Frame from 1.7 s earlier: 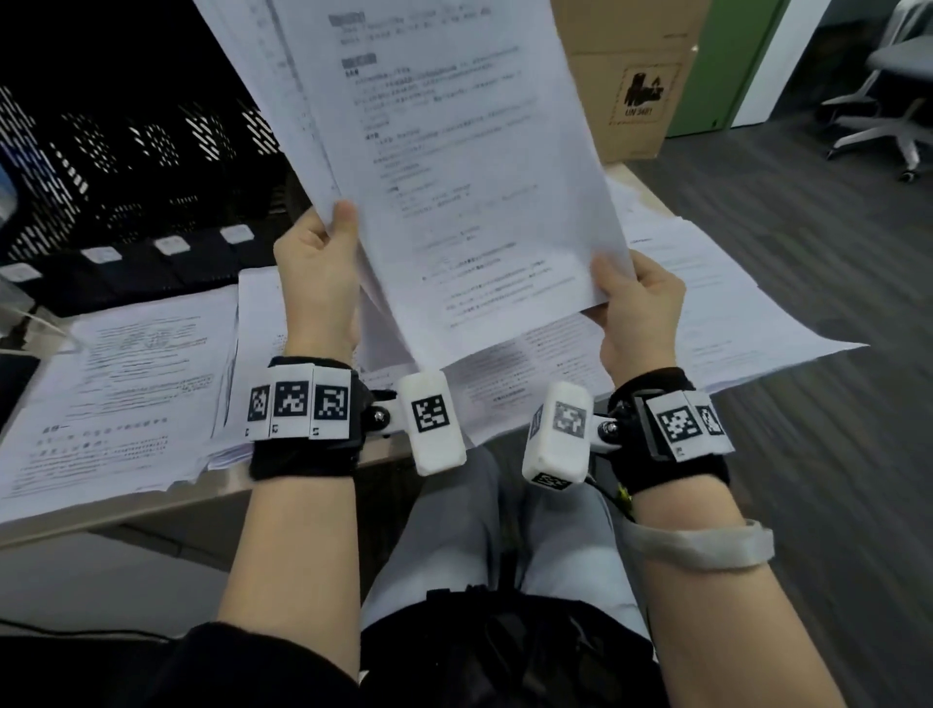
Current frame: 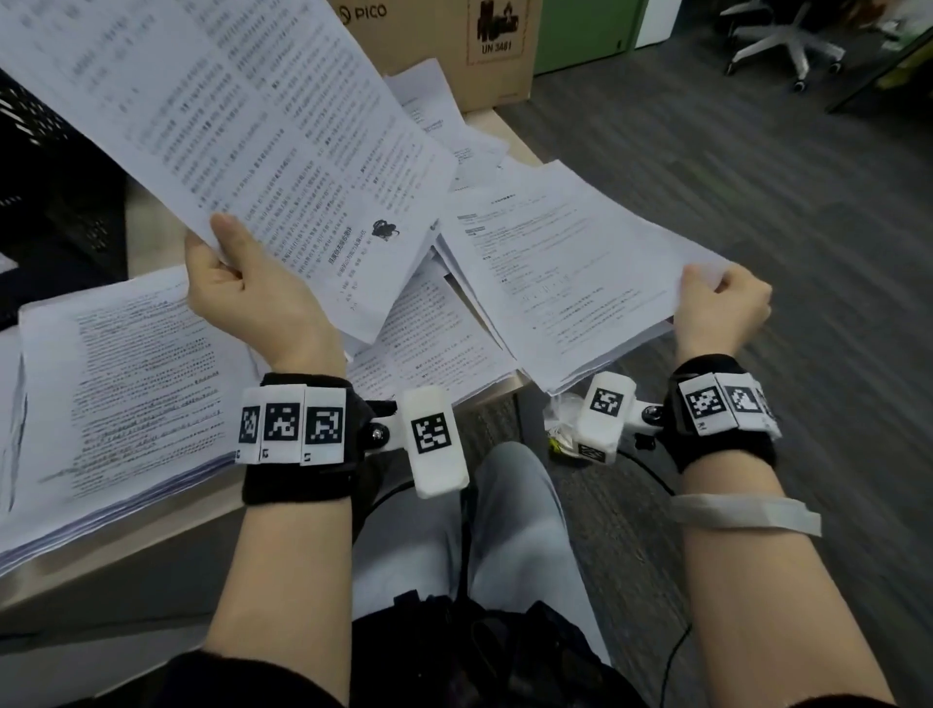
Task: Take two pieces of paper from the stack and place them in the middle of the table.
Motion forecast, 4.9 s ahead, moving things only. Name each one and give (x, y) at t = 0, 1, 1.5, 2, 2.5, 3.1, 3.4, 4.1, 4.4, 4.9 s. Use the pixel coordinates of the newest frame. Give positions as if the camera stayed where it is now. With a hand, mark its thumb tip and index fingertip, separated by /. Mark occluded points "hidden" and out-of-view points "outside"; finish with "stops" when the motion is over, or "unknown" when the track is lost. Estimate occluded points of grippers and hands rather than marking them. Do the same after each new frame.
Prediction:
two-column text sheet with small doodle: (248, 124) (321, 155) (379, 221) (371, 307) (336, 343) stops
sheet of dense underlined text: hidden hidden (24, 200) outside (96, 223) (165, 343) (130, 387) (108, 352) stops
left hand: (224, 228)/(224, 194) (251, 246)/(217, 220) outside/(13, 315) outside outside outside outside outside outside/(16, 223) (228, 206)/(230, 214)
right hand: (700, 271)/(696, 298) (486, 253)/(494, 250) (509, 300)/(506, 322) (477, 360)/(485, 360) (389, 303)/(426, 276) (290, 374)/(322, 371) (226, 409)/(264, 411) (181, 354)/(214, 330) (189, 270)/(215, 260) (343, 250)/(416, 181)

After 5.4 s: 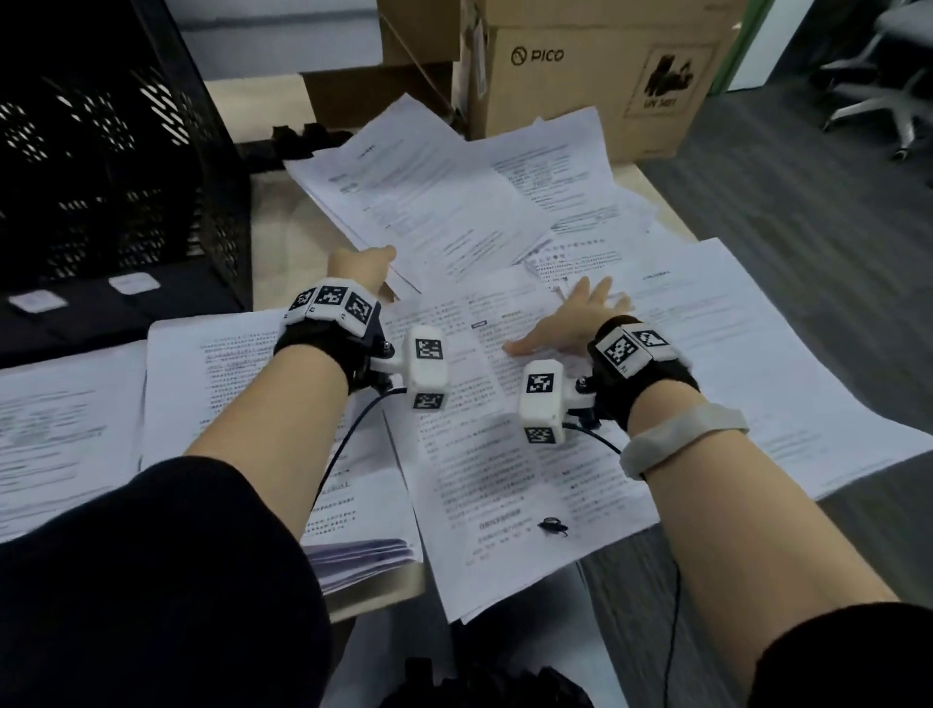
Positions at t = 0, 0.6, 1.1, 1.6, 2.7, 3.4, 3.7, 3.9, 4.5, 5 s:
printed math worksheet: (426, 197) (425, 144) (427, 150) (443, 123) (283, 60) (407, 342) (371, 385) (328, 418) (667, 474) (895, 479)
printed math worksheet: hidden hidden hidden hidden hidden hidden hidden hidden (267, 309) (422, 266)
printed math worksheet: hidden hidden hidden hidden (474, 280) (458, 536) (439, 567) (429, 592) (461, 529) (611, 431)
left hand: (396, 248)/(381, 263) (404, 233)/(416, 226) (425, 244)/(425, 231) (400, 173)/(405, 180) (208, 146)/(208, 187) (295, 398)/(289, 355) (254, 414)/(281, 382) (221, 428)/(254, 412) (252, 393)/(278, 470) (400, 352)/(441, 427)
right hand: (507, 350)/(588, 282) (499, 350)/(585, 284) (502, 352)/(588, 285) (503, 353)/(587, 287) (642, 169)/(555, 193) (576, 369)/(648, 310) (605, 370)/(624, 409) (611, 381)/(604, 441) (827, 425)/(820, 461) outside/(931, 445)

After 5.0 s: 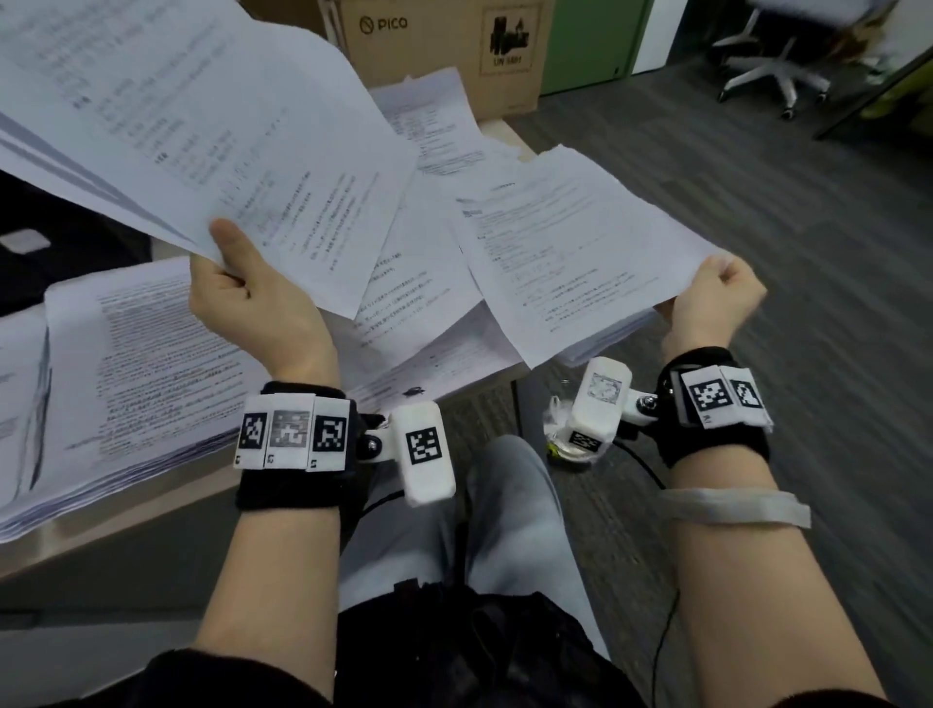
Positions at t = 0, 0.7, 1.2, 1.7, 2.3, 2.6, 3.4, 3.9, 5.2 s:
printed math worksheet: (576, 248) (620, 280) (620, 280) (620, 280) (620, 280) (620, 280) (620, 280) hidden hidden
printed math worksheet: (204, 131) (286, 96) (362, 128) (329, 168) (314, 187) (340, 171) (378, 157) (547, 226) (670, 260)
printed math worksheet: (415, 277) (457, 229) (504, 318) (436, 398) (411, 393) (424, 383) (448, 360) (339, 176) (483, 162)
left hand: (217, 218)/(253, 268) (242, 190)/(294, 193) (318, 207)/(340, 218) (284, 261)/(253, 232) (227, 279)/(255, 261) (260, 257)/(287, 238) (328, 242)/(331, 214) (274, 212)/(265, 199) (403, 211)/(401, 191)
right hand: (707, 268)/(687, 272) (697, 259)/(748, 239) (638, 225)/(633, 221) (501, 284)/(533, 231) (529, 254)/(505, 275) (550, 244)/(520, 264) (562, 220)/(541, 245) (679, 281)/(667, 290) (591, 270)/(596, 258)

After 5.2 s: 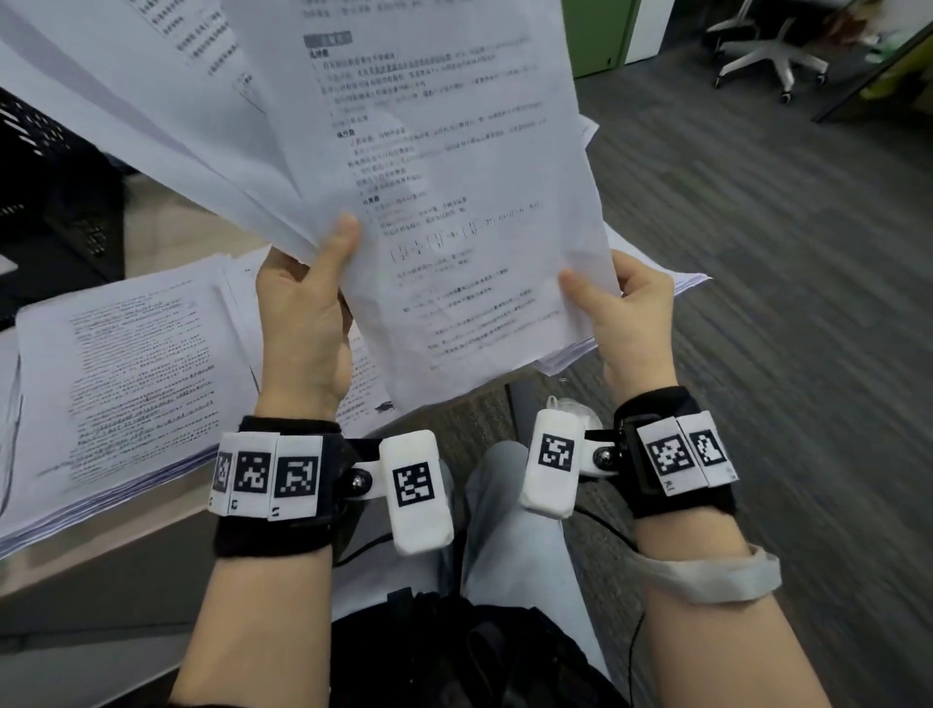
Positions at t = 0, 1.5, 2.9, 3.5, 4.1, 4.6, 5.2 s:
printed math worksheet: (445, 168) (552, 241) stops
worksheet with table and heading: hidden (369, 150) (389, 108) (157, 258) (67, 404) outside outside
worksheet with table and heading: hidden (140, 109) (21, 226) hidden hidden hidden hidden
left hand: (356, 224)/(353, 204) (282, 215)/(290, 204) (23, 340)/(20, 299) outside outside outside outside
right hand: (562, 276)/(565, 263) (564, 223)/(565, 211) (465, 270)/(446, 274) (278, 336)/(260, 322) (114, 434)/(91, 451) outside outside

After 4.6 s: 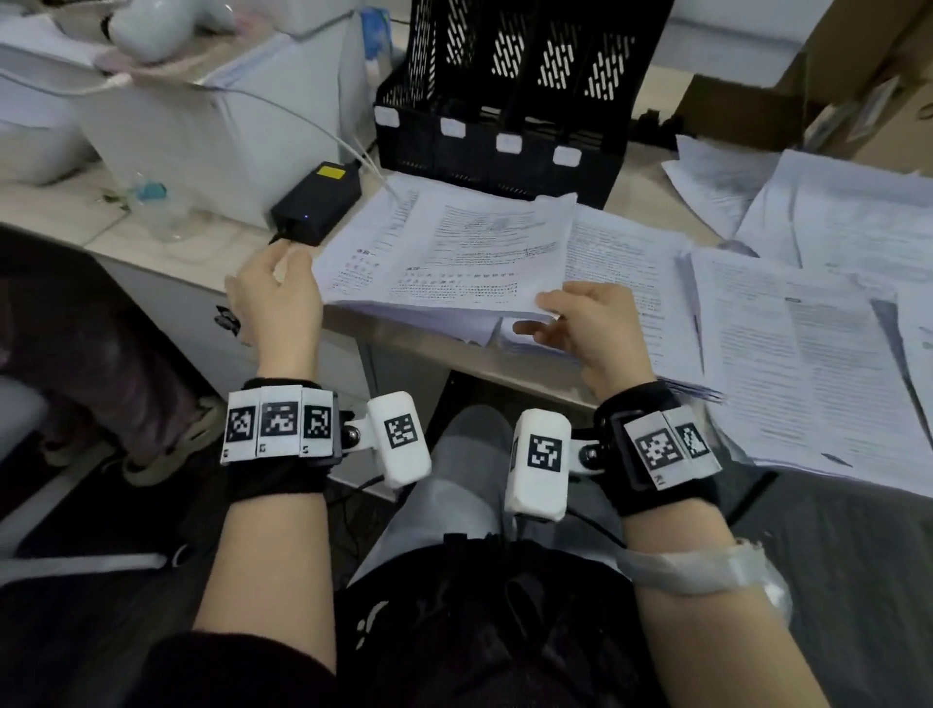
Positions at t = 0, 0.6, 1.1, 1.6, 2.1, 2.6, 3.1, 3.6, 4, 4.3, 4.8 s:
worksheet with table and heading: (459, 251) (425, 247) stops
worksheet with table and heading: (867, 226) (867, 226) (867, 226) (867, 226) (867, 226) (867, 226) (863, 240) (868, 234) (930, 206) outside outside
loose bunch of printed papers: (773, 212) (773, 212) (773, 212) (773, 212) (773, 212) (773, 212) (795, 198) (809, 197) (849, 171) (903, 113) (882, 74)
left hand: (304, 257)/(307, 271) (295, 278)/(282, 263) (362, 218)/(370, 205) (647, 153)/(650, 158) (795, 194)/(793, 185) (794, 242)/(741, 218) (807, 233)/(776, 223) (835, 235)/(792, 225) (865, 213)/(829, 207) (931, 138)/(906, 148) outside/(930, 31)
right hand: (539, 306)/(534, 319) (472, 282)/(494, 302) (527, 269)/(526, 274) (708, 234)/(712, 228) (853, 258)/(899, 242) (833, 323)/outside (809, 331)/(919, 334) (808, 331)/(916, 334) (806, 327)/(918, 332) (805, 327)/(920, 334) (818, 320)/(916, 332)

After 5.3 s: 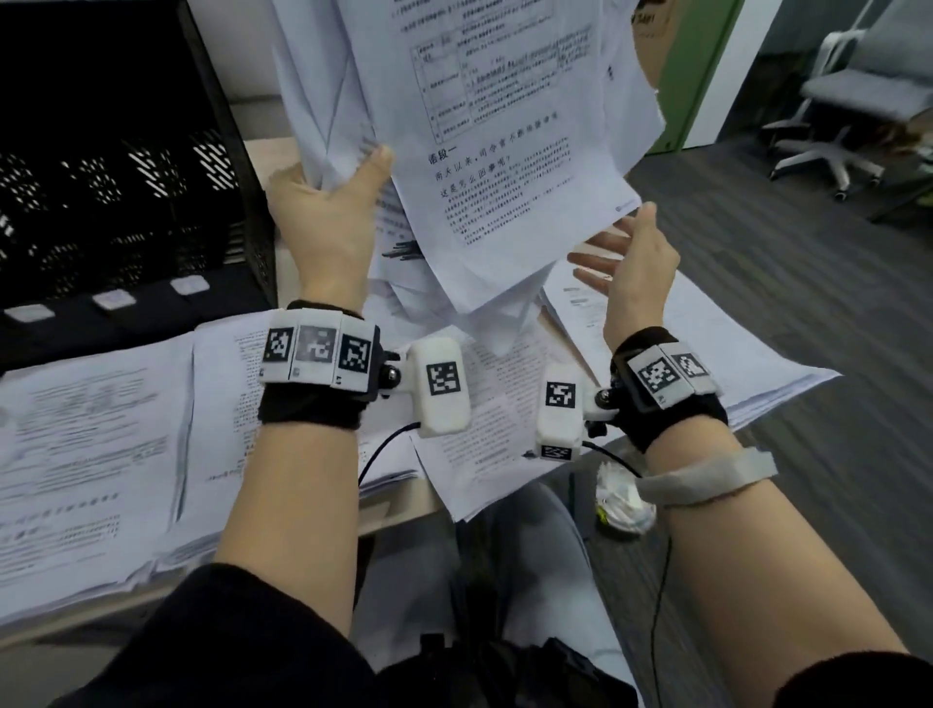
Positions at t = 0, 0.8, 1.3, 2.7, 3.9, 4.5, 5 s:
worksheet with table and heading: (496, 95) (415, 233) (348, 239) (11, 438) outside outside (5, 529)
loose bunch of printed papers: (350, 131) (234, 259) (546, 199) (309, 263) (270, 298) (278, 298) (238, 298)
left hand: (394, 154)/(385, 151) (295, 314)/(227, 291) (228, 315)/(246, 325) outside (110, 503)/(147, 486) (42, 534)/(93, 501) (64, 593)/(124, 509)
right hand: (644, 204)/(605, 219) (517, 335)/(544, 297) (471, 336)/(497, 293) (368, 354)/(368, 345) (341, 384)/(341, 394) (351, 380)/(348, 384) (324, 384)/(321, 374)

